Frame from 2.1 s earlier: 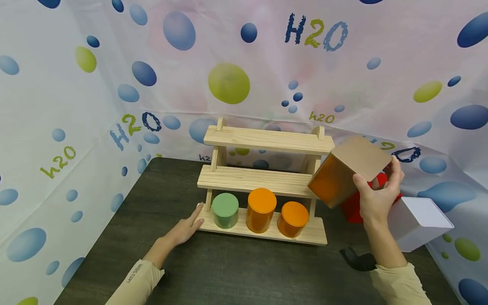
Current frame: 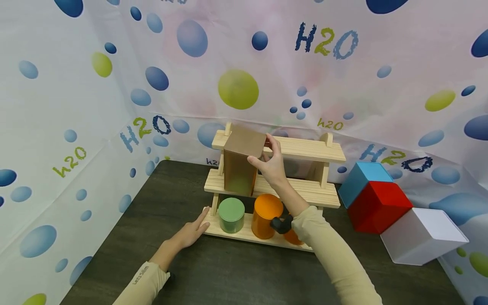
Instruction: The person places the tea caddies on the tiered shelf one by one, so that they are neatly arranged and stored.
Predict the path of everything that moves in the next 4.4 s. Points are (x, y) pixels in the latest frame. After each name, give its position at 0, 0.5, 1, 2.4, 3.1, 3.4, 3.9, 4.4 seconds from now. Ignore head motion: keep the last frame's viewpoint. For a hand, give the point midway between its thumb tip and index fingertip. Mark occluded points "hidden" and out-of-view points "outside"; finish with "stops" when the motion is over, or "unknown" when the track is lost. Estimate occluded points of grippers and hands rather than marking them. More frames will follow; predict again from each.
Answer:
right hand: (256, 145) (255, 145) (252, 142) (251, 144) (285, 162) (302, 170) (333, 182) (374, 197)

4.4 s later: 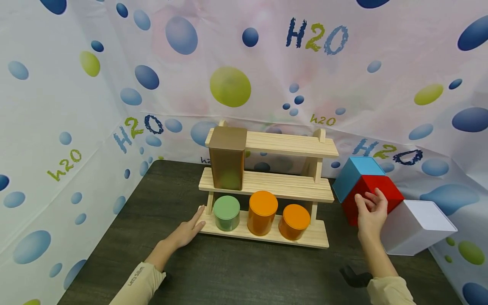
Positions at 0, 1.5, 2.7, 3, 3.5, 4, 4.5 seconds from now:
red rectangular tea tin: (371, 197) (366, 197) (365, 201) (365, 205) (370, 196) (369, 185) (357, 172)
right hand: (367, 191) (383, 197) (384, 197) (386, 197) (392, 188) (387, 175) (375, 161)

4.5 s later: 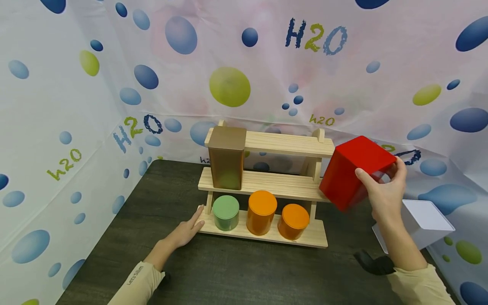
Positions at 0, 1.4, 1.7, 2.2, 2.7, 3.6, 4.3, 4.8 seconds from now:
red rectangular tea tin: (356, 172) (273, 163) (269, 161) stops
right hand: (373, 161) (290, 146) (286, 144) (284, 144) (283, 144) (301, 142) (367, 159) (376, 174)

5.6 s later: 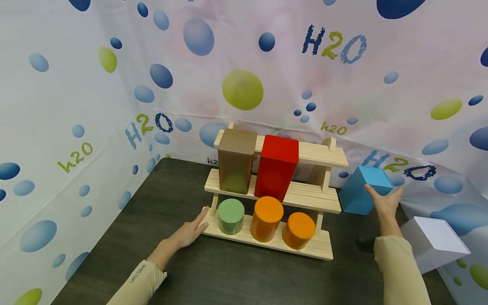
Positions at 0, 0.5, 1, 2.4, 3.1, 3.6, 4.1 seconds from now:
light blue rectangular tea tin: (364, 189) (363, 189) (363, 188) (362, 199) (366, 202) (366, 202) (375, 194)
right hand: (387, 185) (385, 182) (388, 186) (379, 191) (389, 197) (385, 197) (398, 184)

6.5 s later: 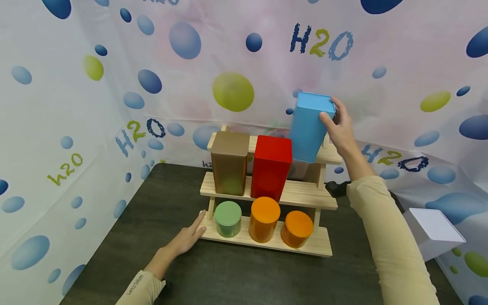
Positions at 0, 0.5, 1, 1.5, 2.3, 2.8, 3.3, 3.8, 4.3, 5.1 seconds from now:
light blue rectangular tea tin: (311, 127) (304, 123) (302, 123) (295, 121) (265, 116) (249, 115) (238, 114) stops
right hand: (326, 104) (318, 101) (319, 100) (314, 99) (281, 95) (264, 95) (252, 95) (249, 94) (257, 95) (317, 132)

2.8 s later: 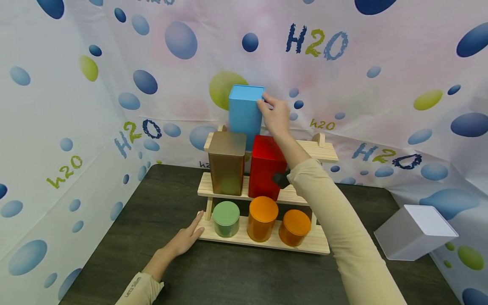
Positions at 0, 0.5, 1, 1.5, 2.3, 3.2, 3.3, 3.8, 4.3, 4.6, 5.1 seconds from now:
light blue rectangular tea tin: (246, 115) (235, 114) stops
white rectangular tea tin: (415, 232) (415, 232) (415, 232) (415, 232) (415, 232) (415, 232) (415, 232) (415, 232) (415, 232) (423, 240) (415, 239)
right hand: (261, 95) (249, 94) (246, 94) (254, 95) (313, 131) (363, 177) (369, 181) (402, 195) (423, 211) (431, 217) (435, 221)

